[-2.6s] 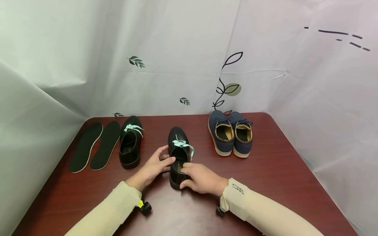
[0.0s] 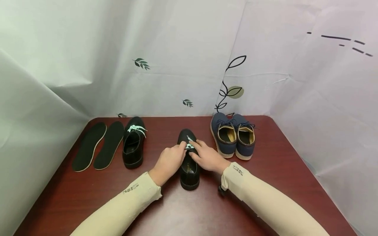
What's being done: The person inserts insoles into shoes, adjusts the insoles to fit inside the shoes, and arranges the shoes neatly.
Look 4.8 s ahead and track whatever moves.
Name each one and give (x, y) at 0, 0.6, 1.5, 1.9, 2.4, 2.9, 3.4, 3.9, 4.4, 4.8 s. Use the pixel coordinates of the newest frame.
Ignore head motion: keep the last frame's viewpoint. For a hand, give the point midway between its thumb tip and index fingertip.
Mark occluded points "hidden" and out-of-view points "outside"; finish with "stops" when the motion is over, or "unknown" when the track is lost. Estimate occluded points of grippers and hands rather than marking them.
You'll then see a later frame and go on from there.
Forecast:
black insole with blue underside: (109, 146) (109, 146) (109, 146) (109, 158) (112, 144) (110, 150) (111, 151) (111, 157) stops
left hand: (182, 150) (182, 150) (140, 129) (117, 130) (112, 141) (110, 146) (111, 141) (111, 145) (111, 145) (110, 148)

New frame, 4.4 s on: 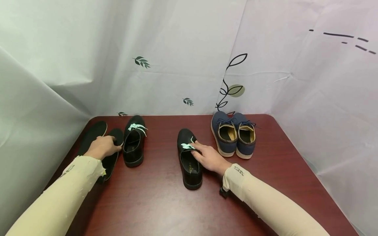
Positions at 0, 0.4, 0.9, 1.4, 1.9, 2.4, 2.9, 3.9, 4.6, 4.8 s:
black insole with blue underside: (110, 157) (111, 156) (110, 157) (114, 161) (121, 158) (134, 164) (167, 186) (180, 182) stops
left hand: (112, 144) (110, 147) (108, 152) (107, 152) (115, 149) (130, 153) (164, 171) (181, 169) (188, 166) (184, 171)

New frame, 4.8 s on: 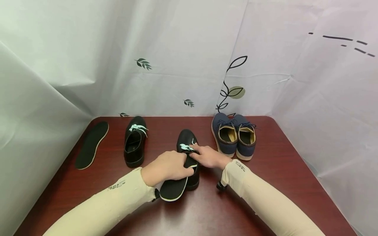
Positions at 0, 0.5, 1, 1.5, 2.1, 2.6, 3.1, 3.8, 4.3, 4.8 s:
black insole with blue underside: (178, 180) (184, 173) (183, 176) (185, 174) (190, 168) (189, 173) (192, 173) (191, 172) hidden hidden
left hand: (183, 171) (183, 165) (186, 164) (185, 168) (190, 168) (183, 172) (186, 167) (185, 170) (189, 168) (190, 167)

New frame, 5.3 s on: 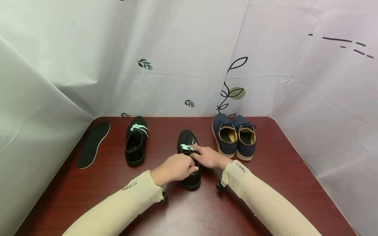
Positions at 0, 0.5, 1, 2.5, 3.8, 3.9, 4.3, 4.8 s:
black leather shoe with mint laces: (189, 155) (189, 158) (189, 158) (189, 160) (181, 152) (179, 150) (168, 138) (161, 132)
left hand: (192, 174) (193, 183) (191, 183) (173, 156) (167, 149) (165, 147) (152, 135) (149, 132)
right hand: (186, 151) (186, 151) (186, 151) (189, 150) (179, 183) (177, 181) (165, 170) (156, 161)

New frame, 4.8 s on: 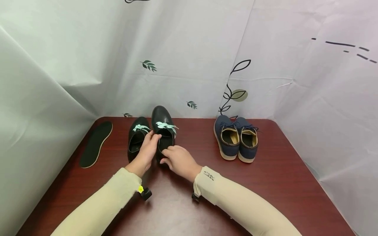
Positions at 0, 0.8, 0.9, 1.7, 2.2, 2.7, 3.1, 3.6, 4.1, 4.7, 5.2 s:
black leather shoe with mint laces: (138, 138) (138, 138) (138, 138) (138, 138) (138, 138) (138, 140) (138, 139) (131, 138) (126, 139) (136, 133) (162, 137)
left hand: (152, 132) (152, 141) (153, 142) (147, 154) (121, 153) (115, 149) (114, 148) (115, 139) (115, 140) (120, 136) (146, 140)
right hand: (159, 162) (156, 159) (155, 157) (154, 156) (139, 154) (128, 156) (126, 162) (127, 168) (128, 172) (142, 175) (168, 183)

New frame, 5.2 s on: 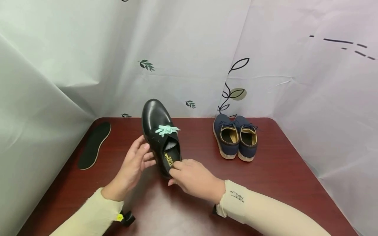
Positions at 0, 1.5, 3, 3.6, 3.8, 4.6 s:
black leather shoe with mint laces: (161, 138) (190, 159) stops
left hand: (145, 141) (180, 159) (179, 159) (179, 159) (180, 159) (160, 160)
right hand: (168, 184) (187, 188) (185, 151) (188, 149) stops

